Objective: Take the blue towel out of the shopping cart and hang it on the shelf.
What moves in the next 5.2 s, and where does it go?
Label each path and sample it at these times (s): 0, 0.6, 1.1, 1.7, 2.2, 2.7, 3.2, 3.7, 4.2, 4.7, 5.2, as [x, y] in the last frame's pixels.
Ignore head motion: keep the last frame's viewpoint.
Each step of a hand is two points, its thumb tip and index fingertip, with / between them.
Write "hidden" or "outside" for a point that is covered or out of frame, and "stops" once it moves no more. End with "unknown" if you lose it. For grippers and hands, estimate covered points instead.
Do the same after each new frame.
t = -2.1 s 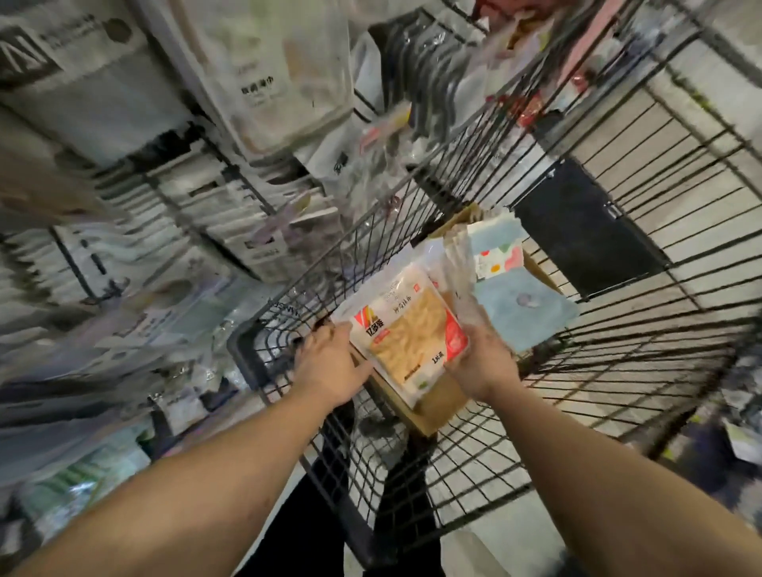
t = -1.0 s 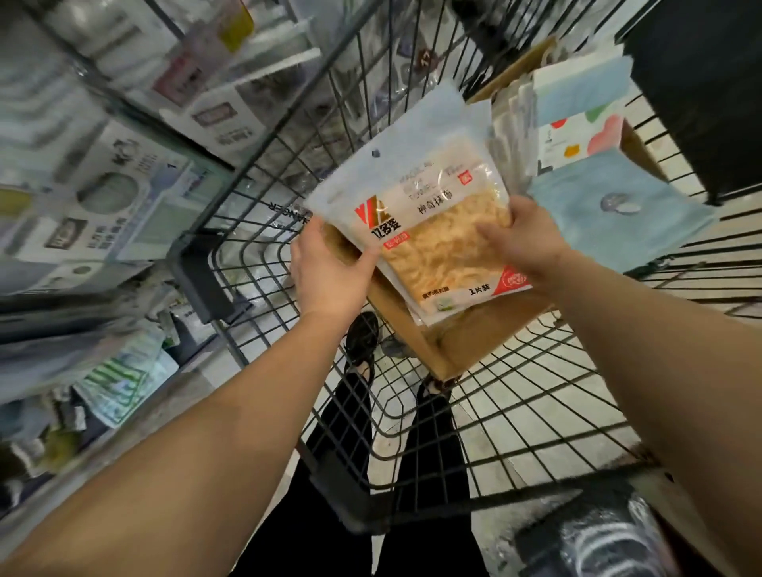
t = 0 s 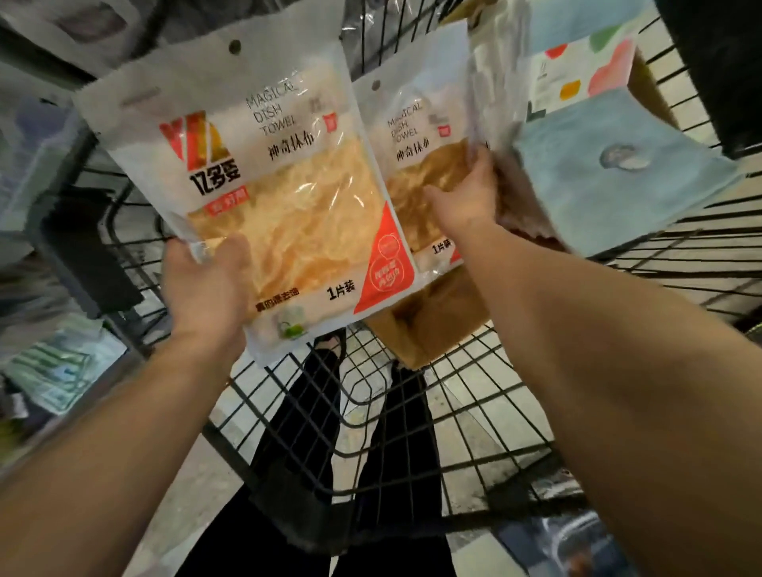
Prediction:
orange dish towel packet: [268, 190] [276, 194] [305, 186] [524, 45] hidden hidden hidden hidden hidden outside outside
orange dish towel packet: [419, 161] [413, 165] [444, 173] outside hidden hidden hidden hidden outside outside outside
left hand: [242, 245]/[231, 225] [253, 238]/[242, 227] [272, 256]/[260, 233] [441, 109]/[375, 82] unknown
right hand: [425, 188]/[476, 146] [401, 198]/[464, 152] [429, 214]/[447, 203] outside unknown

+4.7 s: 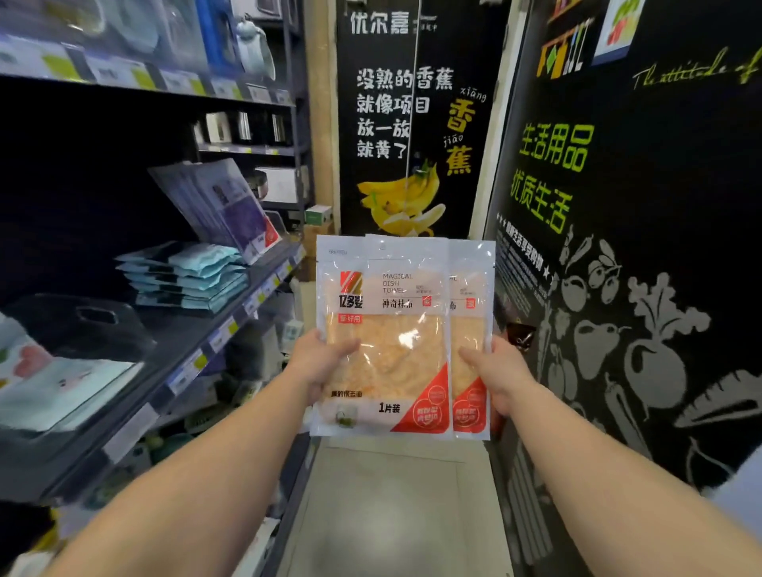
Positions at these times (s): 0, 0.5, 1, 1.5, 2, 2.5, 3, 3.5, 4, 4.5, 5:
orange dish towel packet: [382, 338] [428, 283] [393, 248] [340, 214] [298, 212] [281, 214] [250, 212] [231, 215] [231, 215] [231, 213] [218, 198]
orange dish towel packet: [472, 333] [491, 269] [446, 234] [385, 203] [333, 197] [309, 199] [283, 196] [257, 198] [241, 196] [253, 201] [251, 203]
left hand: [360, 342]/[351, 337] [413, 288]/[401, 288] [381, 253]/[370, 254] [330, 216]/[321, 218] [295, 218]/[284, 219] [282, 220]/[272, 222] [251, 220]/[243, 220] [233, 222]/[222, 224] [239, 225]/[229, 229] [238, 223]/[230, 224] [225, 209]/[219, 210]
right hand: [460, 347]/[459, 341] [484, 283]/[482, 278] [441, 244]/[439, 242] [384, 213]/[381, 208] [334, 211]/[332, 206] [321, 210]/[315, 206] [297, 201]/[295, 201] [269, 204]/[266, 202] [253, 203]/[246, 200] [261, 208]/[262, 204] [260, 211]/[261, 210]

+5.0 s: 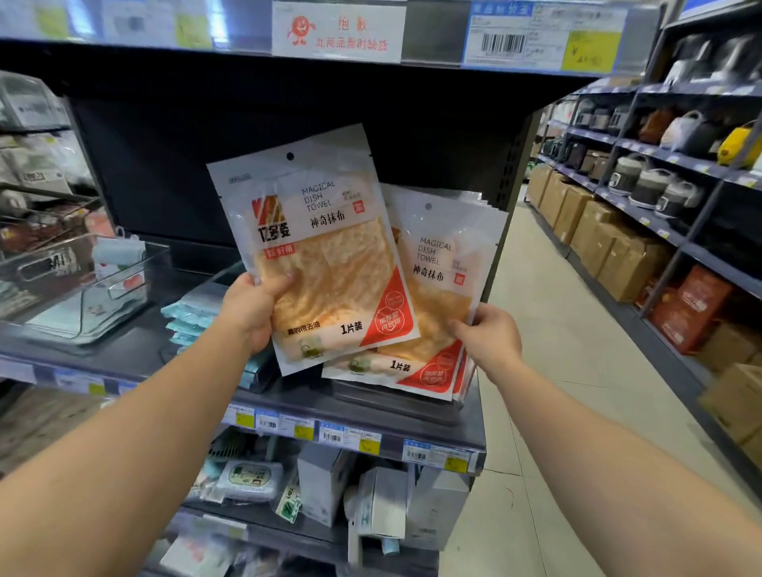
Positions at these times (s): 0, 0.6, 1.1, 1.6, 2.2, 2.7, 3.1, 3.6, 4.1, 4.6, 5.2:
orange dish towel packet: [317, 252] [327, 251] [352, 271] [383, 286] [406, 284] [404, 293] [407, 302] [409, 304] [416, 304] [412, 306] [410, 307]
orange dish towel packet: [438, 297] [440, 304] [452, 302] [474, 293] hidden hidden hidden hidden hidden hidden hidden
left hand: [298, 273]/[287, 270] [313, 273]/[298, 267] [328, 289]/[315, 282] [356, 300]/[343, 290] [377, 294]/[353, 289] [345, 320]/[342, 319] [358, 320]/[346, 297] [362, 322]/[351, 296] [365, 326]/[346, 300] [357, 335]/[351, 326] [353, 338]/[323, 312]
right hand: [448, 321]/[451, 321] [449, 328]/[449, 326] [464, 318]/[461, 318] [471, 309]/[483, 298] [460, 316]/[469, 320] [464, 314]/[468, 315] [461, 318]/[471, 313] [466, 312]/[471, 314] [470, 315]/[474, 323] [466, 308]/[462, 312] [441, 297]/[450, 273]

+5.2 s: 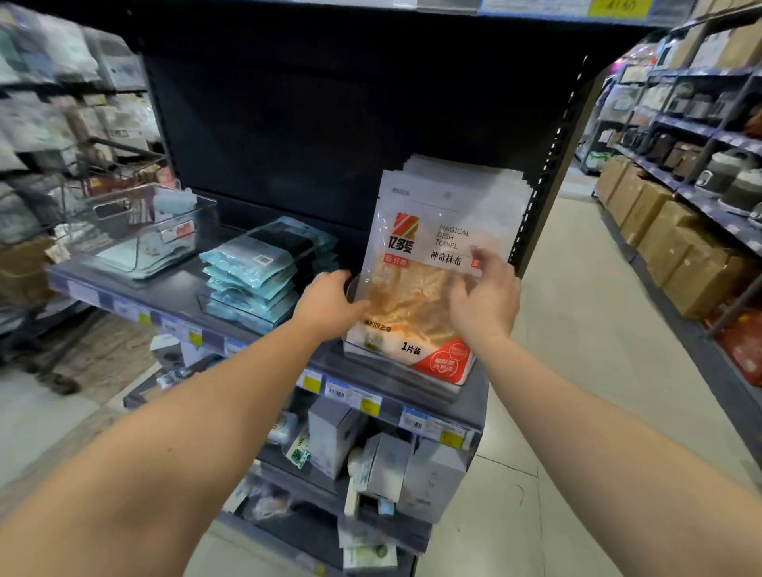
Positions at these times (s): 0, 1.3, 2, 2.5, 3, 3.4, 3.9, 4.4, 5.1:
left hand: [370, 303]/[347, 275] outside outside outside outside outside outside outside [29, 226]/[21, 234]
right hand: [461, 273]/[475, 250] outside outside outside outside outside [3, 206]/[20, 203] [21, 209]/[39, 206] [64, 225]/[77, 224]

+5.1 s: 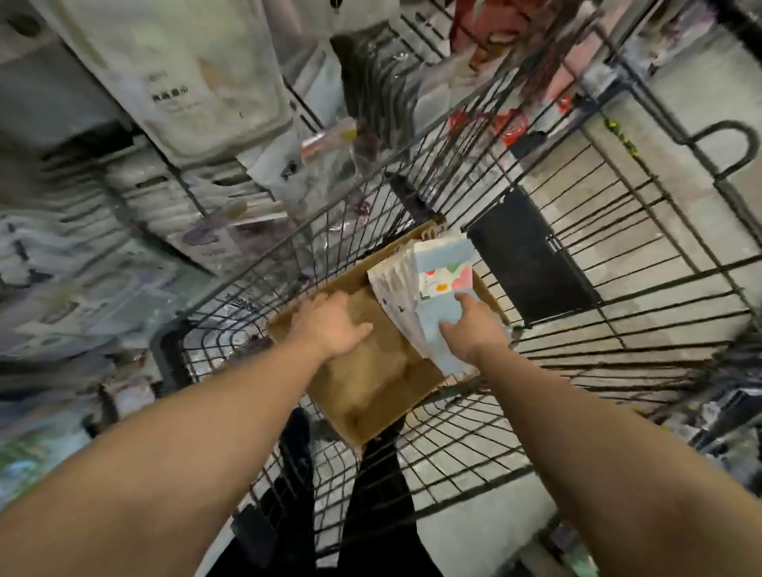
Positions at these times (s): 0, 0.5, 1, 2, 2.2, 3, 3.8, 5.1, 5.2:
blue towel with mushroom patch: [450, 300] [452, 300] [429, 304] [418, 275] [438, 295] hidden hidden hidden hidden
lavender towel with pink patch: hidden hidden [455, 259] [491, 299] [538, 362] hidden hidden hidden hidden
left hand: [377, 324]/[345, 298] [430, 295]/[396, 286] [409, 293]/[394, 292] [416, 268]/[412, 262] [449, 277]/[452, 262] unknown
right hand: [440, 320]/[456, 294] [458, 281]/[469, 275] [459, 275]/[463, 273] [491, 271]/[492, 274] [545, 304]/[550, 303] unknown

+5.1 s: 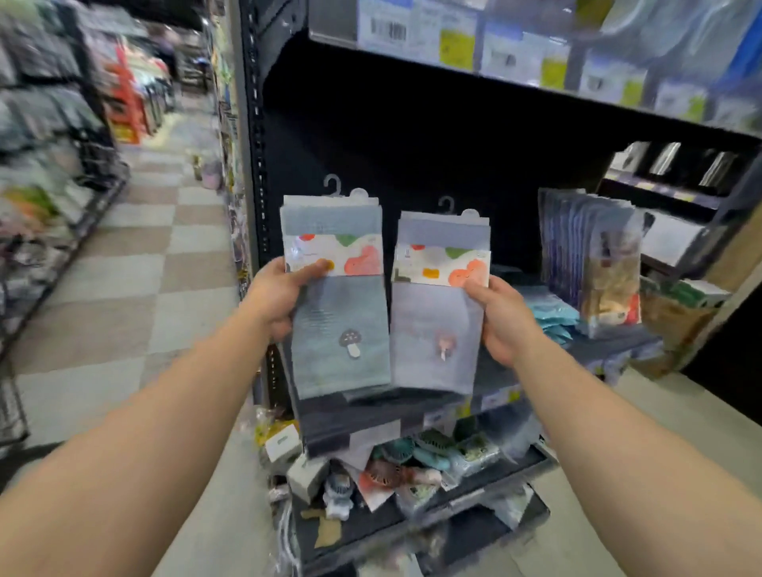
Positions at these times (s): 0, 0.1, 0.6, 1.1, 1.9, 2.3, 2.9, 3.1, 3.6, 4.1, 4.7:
blue towel with mushroom patch: [337, 297] [326, 297] [276, 314] [287, 317] [292, 335] [295, 337] [311, 330] [318, 328] [344, 316] [365, 314] [368, 311]
lavender towel with pink patch: [438, 303] [435, 305] [408, 300] [390, 309] [369, 311] [363, 317] [364, 322] [372, 320] [402, 345] hidden hidden
left hand: [332, 266]/[330, 262] [316, 270]/[316, 265] [263, 281]/[269, 274] [273, 284]/[281, 282] [282, 301]/[277, 300] [281, 304]/[282, 302] [300, 299]/[297, 296] [308, 296]/[304, 293] [343, 283]/[333, 283] [368, 299]/[342, 272] [344, 340]/[339, 309]
right hand: [461, 283]/[456, 278] [454, 283]/[448, 278] [409, 265]/[413, 262] [387, 273]/[388, 267] [364, 284]/[367, 286] [367, 300]/[371, 295] [370, 315]/[385, 312] [372, 314]/[381, 316] [377, 262]/[369, 270] [369, 283]/[378, 271] [386, 277]/[385, 272]

